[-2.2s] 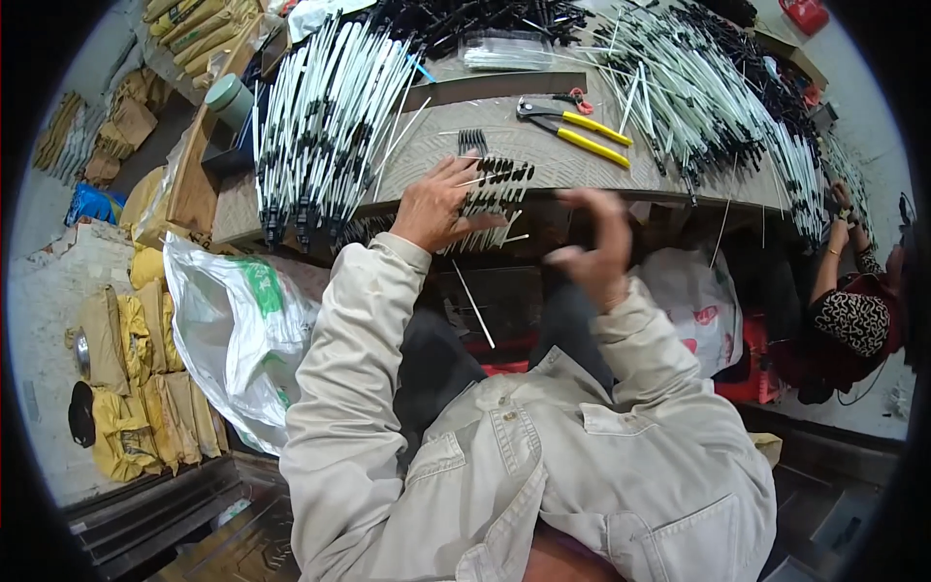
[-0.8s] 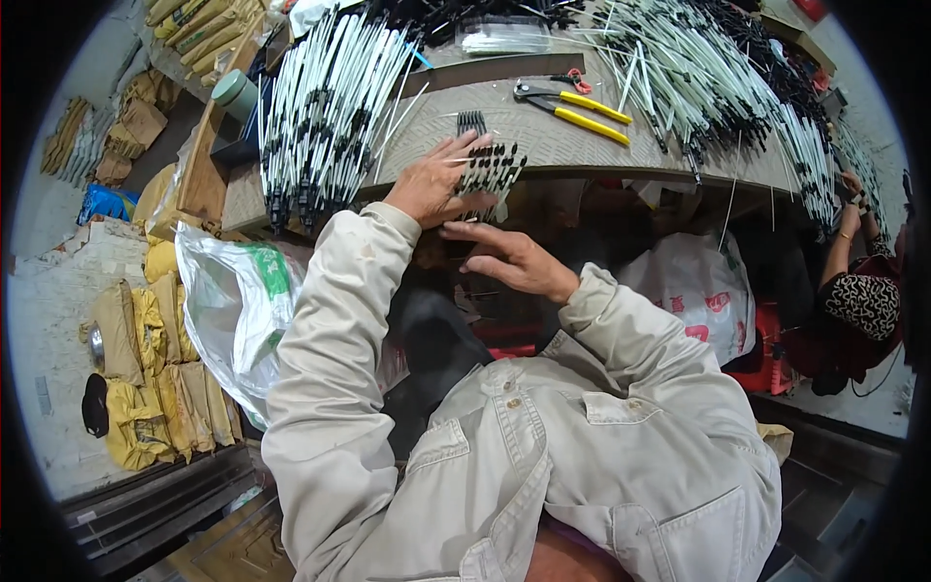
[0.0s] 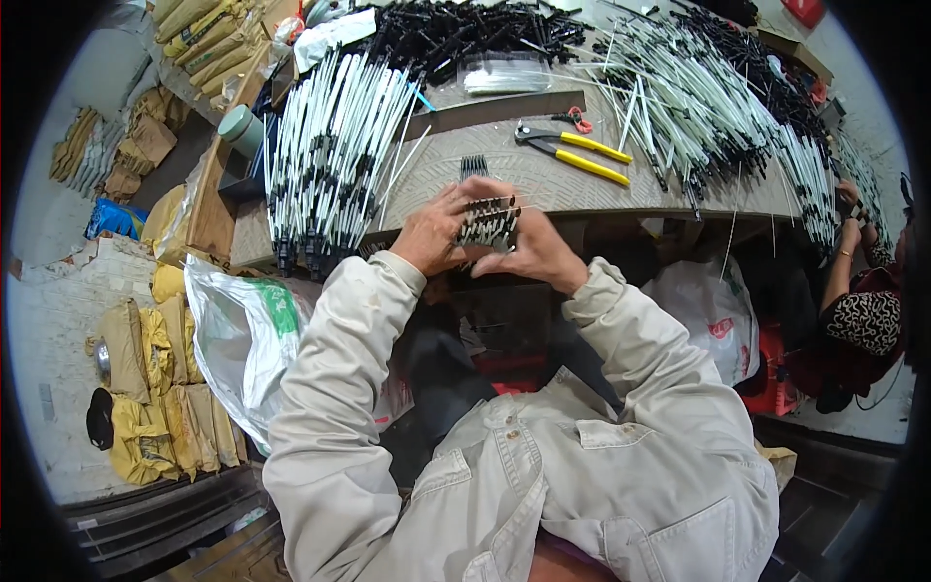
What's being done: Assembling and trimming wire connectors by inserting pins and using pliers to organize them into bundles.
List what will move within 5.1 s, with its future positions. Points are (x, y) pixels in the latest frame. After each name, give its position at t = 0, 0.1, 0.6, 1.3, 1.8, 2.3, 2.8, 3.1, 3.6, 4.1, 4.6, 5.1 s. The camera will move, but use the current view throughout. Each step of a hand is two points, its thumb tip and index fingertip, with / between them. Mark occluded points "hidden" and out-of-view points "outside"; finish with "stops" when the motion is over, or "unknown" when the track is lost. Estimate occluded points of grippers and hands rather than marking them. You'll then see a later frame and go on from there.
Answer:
bundle of white ribs with black tips: (487, 223) (479, 218) (569, 325) (593, 325) (593, 319) (591, 320) (588, 318) (588, 322) (593, 341) (580, 337) stops
black plastic cylindrical hub: hidden hidden hidden hidden hidden hidden hidden outside (574, 164) (527, 284) stops
left hand: (481, 250)/(497, 205) (481, 249)/(493, 201) (579, 356)/(582, 325) (389, 55)/(393, 48) (418, 40)/(418, 34) (387, 76)/(380, 62) (406, 86)/(394, 78) (425, 5)/(407, 8) (565, 159)/(566, 150) (513, 277)/(528, 270) (506, 272)/(514, 262) (515, 277)/(521, 275)
right hand: (475, 264)/(478, 196) (459, 253)/(452, 214) (559, 302)/(556, 286) (578, 308)/(569, 302) (579, 304)/(573, 296) (577, 304)/(570, 297) (574, 302)/(567, 295) (575, 306)/(568, 298) (586, 321)/(574, 315) (567, 321)/(557, 307) (560, 326)/(552, 312) (559, 325)/(554, 312)

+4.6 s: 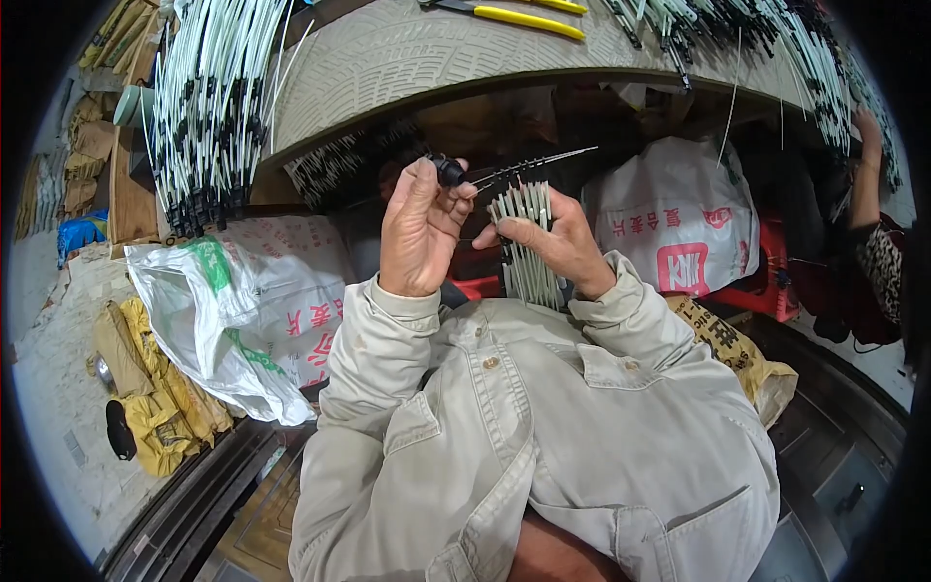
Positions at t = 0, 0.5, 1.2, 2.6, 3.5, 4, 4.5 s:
black plastic cylindrical hub: (447, 170) (450, 170) (456, 164) (457, 168) (469, 172) (464, 177) (456, 186)
left hand: (421, 165)/(436, 149) (434, 170)/(445, 164) (425, 163)/(451, 139) (432, 170)/(453, 143) (476, 203)/(457, 155) (480, 199)/(457, 160) (458, 201)/(458, 165)

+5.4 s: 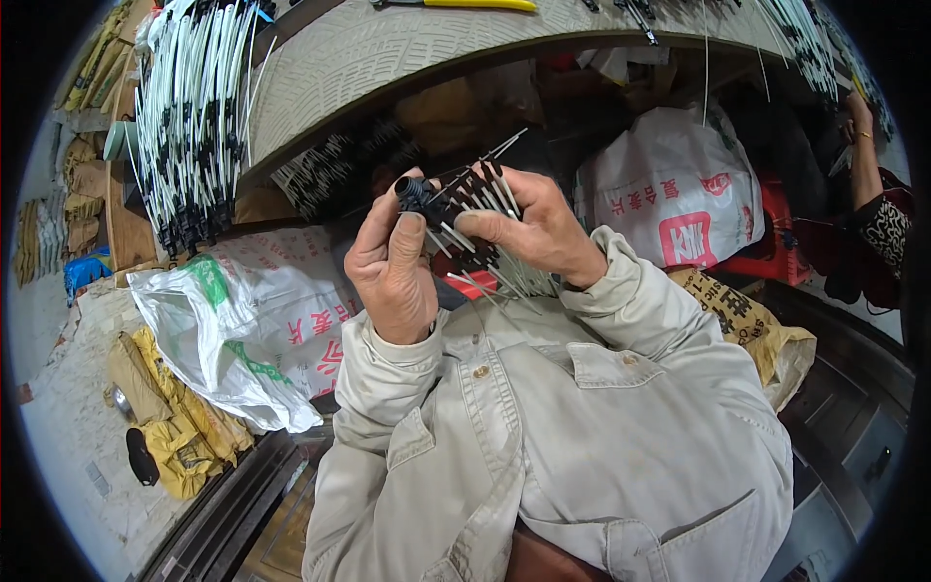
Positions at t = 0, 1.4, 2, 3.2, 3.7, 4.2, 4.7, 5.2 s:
bundle of white ribs with black tips: (487, 233) (497, 254) (491, 260) (445, 238) (447, 235) (457, 242) (451, 241) (423, 249)
black plastic cylindrical hub: (417, 196) (428, 244) (436, 261) (382, 216) (386, 213) (394, 212) (396, 224) (365, 226)
left hand: (405, 219)/(402, 180) (414, 257)/(440, 209) (416, 268)/(435, 239) (398, 236)/(373, 196) (401, 231)/(379, 193) (401, 231)/(387, 191) (406, 241)/(386, 196) (371, 232)/(367, 200)
right hand: (459, 227)/(452, 199) (472, 259)/(465, 240) (469, 273)/(461, 253) (437, 245)/(443, 217) (439, 243)/(451, 227) (437, 229)/(426, 193) (431, 258)/(418, 190) (434, 251)/(422, 217)

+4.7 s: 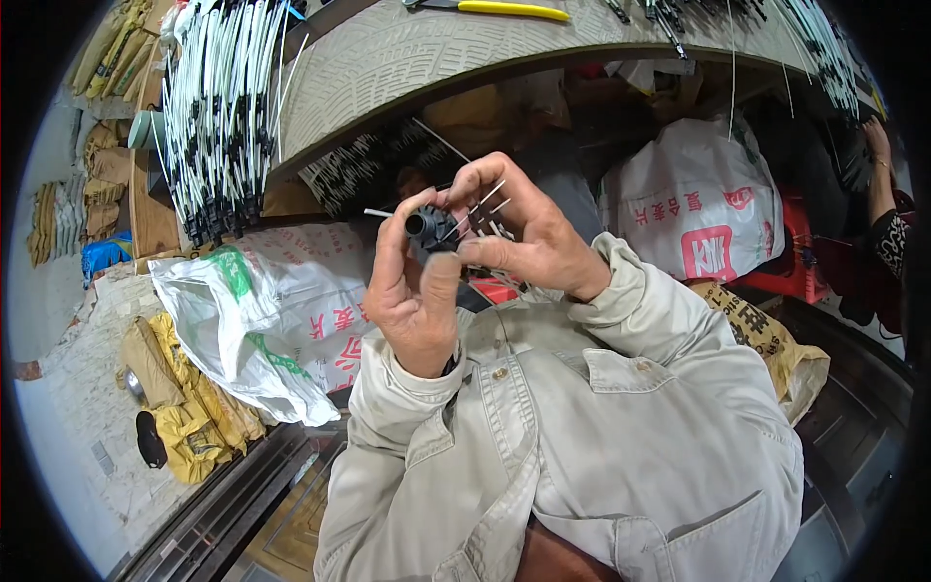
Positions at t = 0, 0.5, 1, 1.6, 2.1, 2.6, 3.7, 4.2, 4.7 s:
bundle of white ribs with black tips: (483, 247) (454, 254) (467, 257) (457, 258) (460, 270) (479, 278) (371, 335) (364, 358) (350, 355)
black plastic cylindrical hub: (429, 228) (397, 228) (405, 227) (399, 243) (395, 251) (415, 273) (365, 331) (362, 360) (347, 358)
yellow-handled pliers: (483, 4) (483, 4) (483, 4) hidden hidden hidden (480, 1) (290, 271) (376, 320)
left hand: (439, 246)/(420, 200) (405, 234)/(400, 202) (409, 237)/(407, 200) (415, 250)/(410, 209) (395, 272)/(412, 216) (455, 254)/(428, 232) (394, 315)/(360, 310) (389, 343)/(352, 334) (374, 345)/(331, 330)
right hand: (462, 263)/(452, 196) (464, 256)/(455, 222) (473, 251)/(456, 220) (474, 268)/(457, 243) (457, 256)/(452, 237) (494, 274)/(488, 253) (492, 6)/(500, 11) (349, 327)/(342, 310) (460, 272)/(390, 245)

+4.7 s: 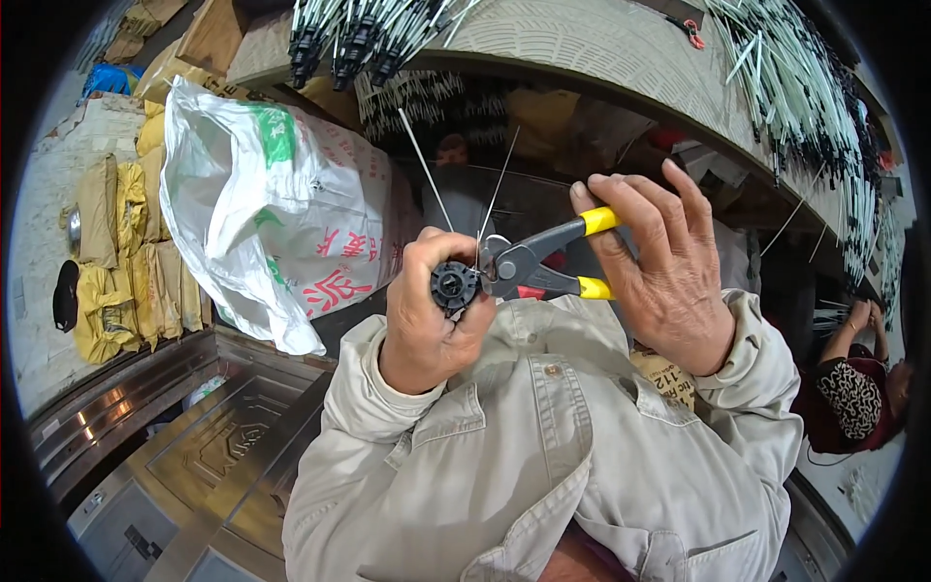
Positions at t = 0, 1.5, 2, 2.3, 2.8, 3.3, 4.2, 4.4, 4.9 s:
bundle of white ribs with black tips: (460, 284) (446, 268) (465, 307) (478, 316) (483, 307) (482, 286) (444, 293) (464, 312) (454, 313)
black plastic cylindrical hub: (454, 287) (443, 271) (459, 320) (471, 327) (477, 317) (474, 293) (407, 328) (435, 338) (434, 329)
yellow-handled pliers: (564, 259) (544, 241) (571, 304) (595, 333) (594, 325) (576, 277) (519, 215) (556, 192) (515, 183)
left hand: (485, 284)/(467, 245) (473, 275)/(457, 225) (525, 355)/(515, 278) (524, 376)/(526, 285) (526, 372)/(537, 279) (543, 327)/(518, 254) (486, 302)/(405, 244) (500, 312)/(476, 278) (493, 304)/(474, 282)
right hand: (621, 255)/(588, 196) (574, 280)/(579, 219) (613, 345)/(602, 256) (641, 333)/(599, 341) (634, 358)/(596, 344) (599, 290)/(605, 259) (483, 274)/(477, 254) (503, 286)/(498, 262) (491, 289)/(488, 256)

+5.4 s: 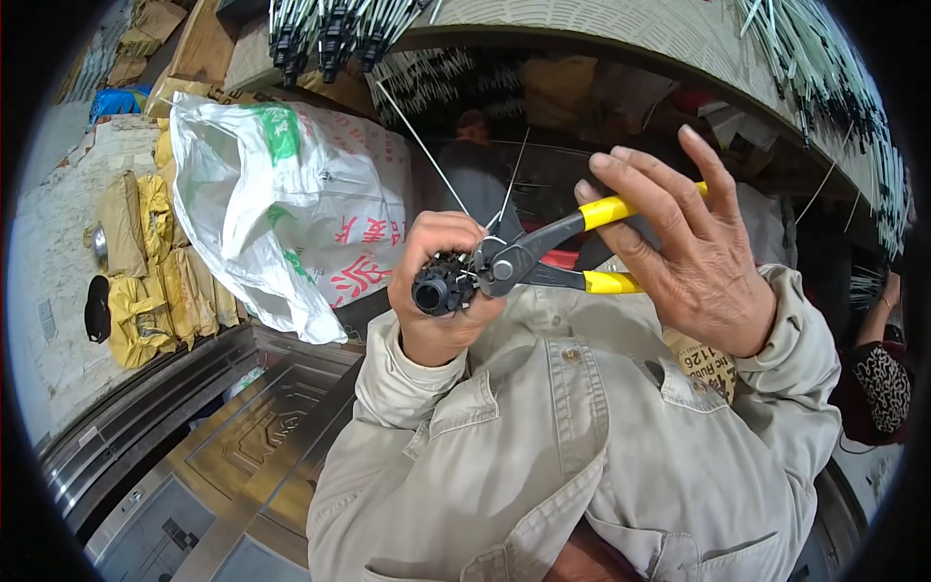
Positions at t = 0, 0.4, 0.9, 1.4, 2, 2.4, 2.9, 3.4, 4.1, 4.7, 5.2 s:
bundle of white ribs with black tips: (458, 274) (440, 272) (456, 266) (452, 271) (475, 295) (463, 269) (456, 257) (448, 254) (459, 264) (455, 261) (471, 263)
black plastic cylindrical hub: (435, 291) (416, 287) (437, 276) (442, 281) (440, 313) (423, 280) (424, 266) (423, 261) (451, 269) (439, 254) (425, 257)
yellow-handled pliers: (573, 252) (555, 261) (568, 216) (564, 252) (574, 307) (557, 282) (555, 257) (557, 225) (577, 270) (544, 304) (562, 254)
left hand: (509, 278)/(472, 241) (502, 272)/(453, 240) (502, 266)/(473, 242) (503, 282)/(476, 223) (509, 361)/(504, 267) (494, 338)/(485, 238) (500, 320)/(479, 234) (502, 306)/(471, 207) (520, 331)/(493, 231) (481, 348)/(499, 246) (500, 312)/(470, 226)
right hand: (637, 251)/(599, 198) (632, 266)/(614, 234) (579, 156)/(552, 145) (625, 312)/(615, 239) (647, 306)/(591, 288) (635, 320)/(596, 252) (623, 301)/(600, 252) (604, 200)/(589, 172) (645, 293)/(654, 316) (598, 336)/(608, 366) (612, 288)/(595, 271)

